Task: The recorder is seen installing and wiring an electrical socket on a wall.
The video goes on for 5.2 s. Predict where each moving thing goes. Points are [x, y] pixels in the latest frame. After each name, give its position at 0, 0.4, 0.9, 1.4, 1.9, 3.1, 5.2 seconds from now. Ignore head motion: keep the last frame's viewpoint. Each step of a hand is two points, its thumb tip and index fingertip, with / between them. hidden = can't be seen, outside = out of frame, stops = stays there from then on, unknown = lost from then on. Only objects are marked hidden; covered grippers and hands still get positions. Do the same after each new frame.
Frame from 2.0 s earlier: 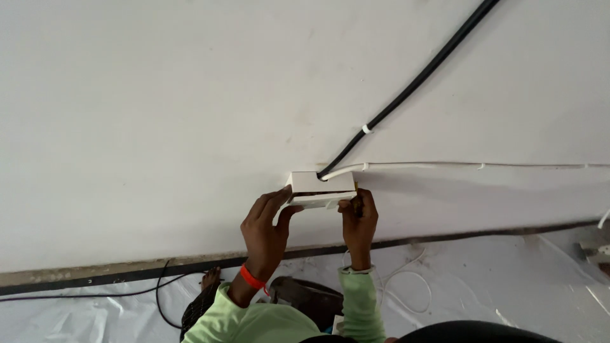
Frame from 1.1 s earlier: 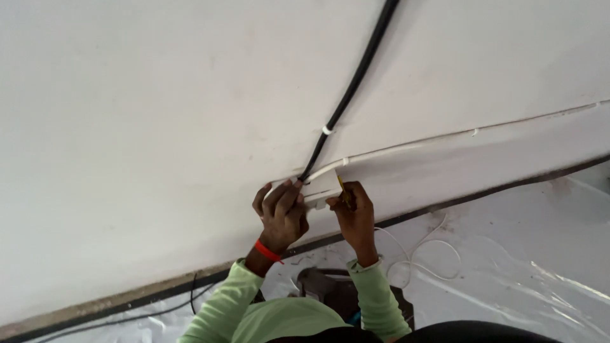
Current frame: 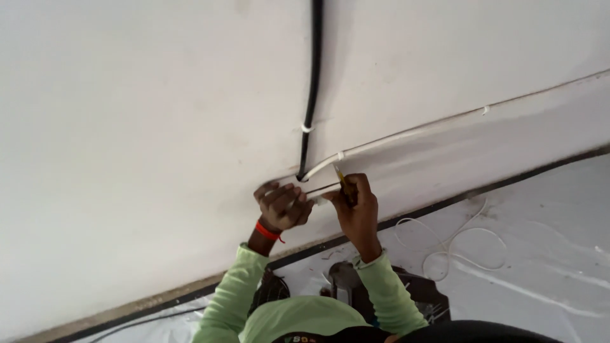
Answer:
white socket faceplate: [315, 197] [302, 204] [301, 200] [302, 204] [301, 197] [296, 192] [285, 187]
yellow screwdriver: [342, 181] [294, 203] [273, 199] [257, 191] [262, 183] [389, 257] [411, 250]
clear plastic bag of screws: hidden hidden hidden hidden hidden [413, 269] [424, 263]
left hand: [310, 199]/[301, 197] [299, 208]/[268, 195] [296, 206]/[284, 203] [300, 210]/[283, 210] [302, 204]/[282, 205] [253, 203]/[228, 191] [270, 217]/[262, 202]
right hand: [329, 189]/[345, 184] [332, 187]/[346, 185] [336, 187]/[348, 179] [330, 193]/[346, 184] [330, 187]/[349, 178] [360, 278]/[368, 275] [424, 277]/[421, 278]

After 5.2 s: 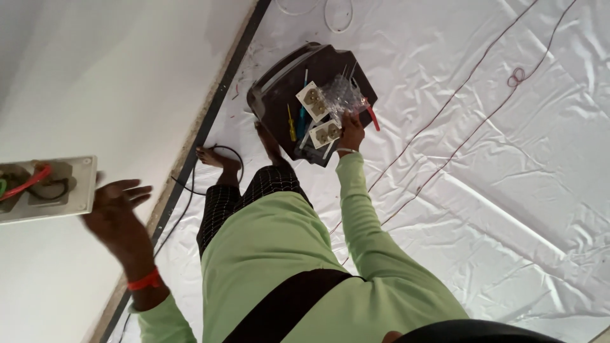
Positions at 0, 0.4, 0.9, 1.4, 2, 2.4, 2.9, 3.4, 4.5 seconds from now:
white socket faceplate: [40, 189] [84, 174] stops
clear plastic bag of screws: [342, 97] [328, 128] [253, 184] [250, 175] [262, 177] [260, 186] [239, 206] [238, 200] [205, 223]
left hand: [118, 190]/[92, 179] [249, 171]/[252, 164] [245, 183]/[238, 180] [252, 191]/[248, 191] [217, 185]/[234, 174] [229, 208]/[223, 197] [197, 228]/[212, 219] [189, 233]/[203, 209] [164, 239]/[174, 222]
right hand: [347, 113]/[344, 115] [312, 137]/[325, 143] [266, 181]/[280, 176] [264, 193]/[255, 188] [246, 190]/[228, 171] [258, 187]/[241, 179] [243, 217]/[229, 212] [261, 207]/[243, 206] [210, 231]/[192, 229]

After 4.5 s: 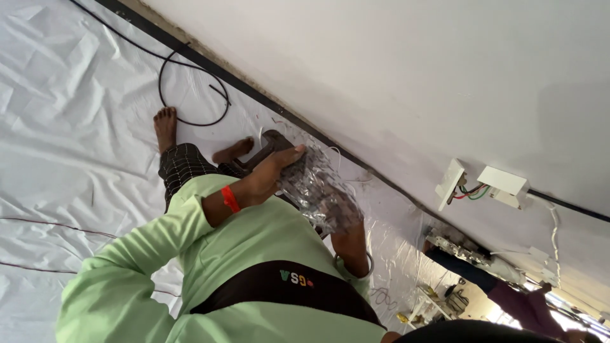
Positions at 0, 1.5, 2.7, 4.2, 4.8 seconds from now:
clear plastic bag of screws: [318, 191] [312, 197] [318, 210] stops
left hand: [299, 148]/[315, 157] [297, 169]/[312, 174] [307, 174]/[314, 185] [306, 180]/[313, 192] [306, 180]/[313, 192]
right hand: [331, 209]/[328, 189] [306, 203]/[303, 184] [317, 223]/[314, 208] [326, 222]/[320, 208] [321, 224]/[317, 213]

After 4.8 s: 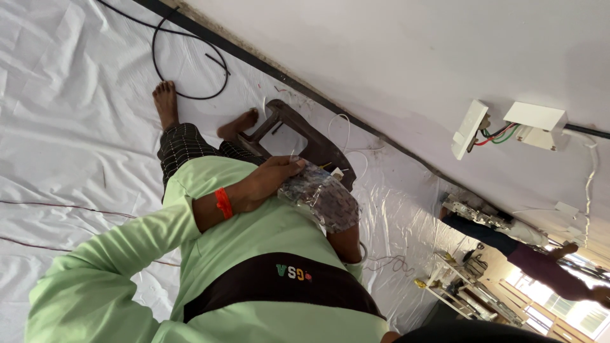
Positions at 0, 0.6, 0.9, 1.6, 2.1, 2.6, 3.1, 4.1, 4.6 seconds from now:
white socket faceplate: [470, 129] [470, 129] [470, 129] [470, 129] [470, 129] [470, 129] [470, 129] [446, 176] [435, 168]
clear plastic bag of screws: [319, 195] [322, 199] [319, 187] [308, 177] [310, 191] [311, 193] [307, 219] stops
left hand: [302, 162]/[311, 174] [303, 162]/[313, 173] [296, 150]/[304, 159] [287, 140]/[293, 139] [269, 129]/[270, 139] [263, 123]/[263, 131] [352, 109]/[362, 90] [417, 146]/[424, 131] [414, 141]/[418, 127]
right hand: [321, 205]/[316, 195] [326, 208]/[317, 201] [348, 203]/[332, 192] [316, 204]/[317, 197] [325, 203]/[322, 203] [307, 198]/[302, 199] [329, 169]/[330, 171] [399, 177]/[405, 175] [412, 155]/[410, 154]

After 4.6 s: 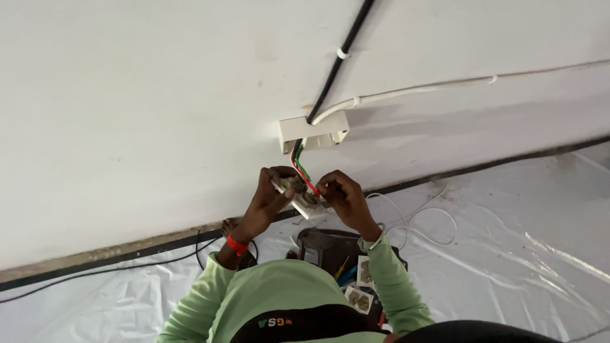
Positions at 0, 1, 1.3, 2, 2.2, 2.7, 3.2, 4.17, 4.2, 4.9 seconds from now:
white socket faceplate: [299, 196] [307, 197] [311, 195] [313, 182] [309, 182] [309, 182] [299, 182] [300, 182] [301, 182] [302, 188]
left hand: [289, 190]/[280, 182] [286, 183]/[287, 183] [284, 184]/[290, 178] [288, 168]/[273, 152] [280, 171]/[275, 165] [289, 195]/[274, 173] [278, 185]/[271, 168] [276, 190]/[270, 176] [276, 189]/[270, 177] [289, 186]/[289, 169]
right hand: [322, 188]/[322, 189] [322, 208]/[338, 176] [323, 199]/[335, 173] [318, 180]/[339, 155] [319, 179]/[334, 157] [319, 178]/[335, 157] [315, 183]/[329, 160] [316, 186]/[329, 165] [316, 186]/[329, 165] [310, 186]/[321, 168]

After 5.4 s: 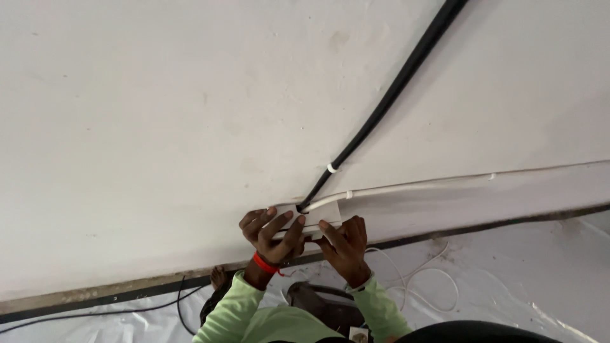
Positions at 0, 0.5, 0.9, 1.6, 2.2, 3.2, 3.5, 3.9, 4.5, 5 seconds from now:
white socket faceplate: [310, 232] [319, 224] [325, 213] [327, 210] [330, 209] [335, 205] [330, 207] [329, 210] [332, 212] [334, 207]
small metal screw: hidden hidden hidden hidden hidden [369, 254] [361, 215] [356, 210] [361, 208] hidden
left hand: [304, 229]/[304, 217] [313, 227]/[313, 212] [321, 222]/[319, 203] [322, 218]/[317, 200] [326, 220]/[321, 200] [335, 212]/[331, 195] [328, 209]/[324, 198] [326, 216]/[322, 202] [326, 213]/[325, 204] [330, 206]/[327, 200]
right hand: [321, 230]/[322, 219] [385, 253]/[379, 251] [362, 309]/[364, 305] [369, 302]/[373, 305] [371, 307]/[374, 308] [382, 249]/[382, 245] [365, 216]/[370, 213] [356, 209]/[363, 208] [356, 212]/[366, 209] [360, 205]/[367, 202]

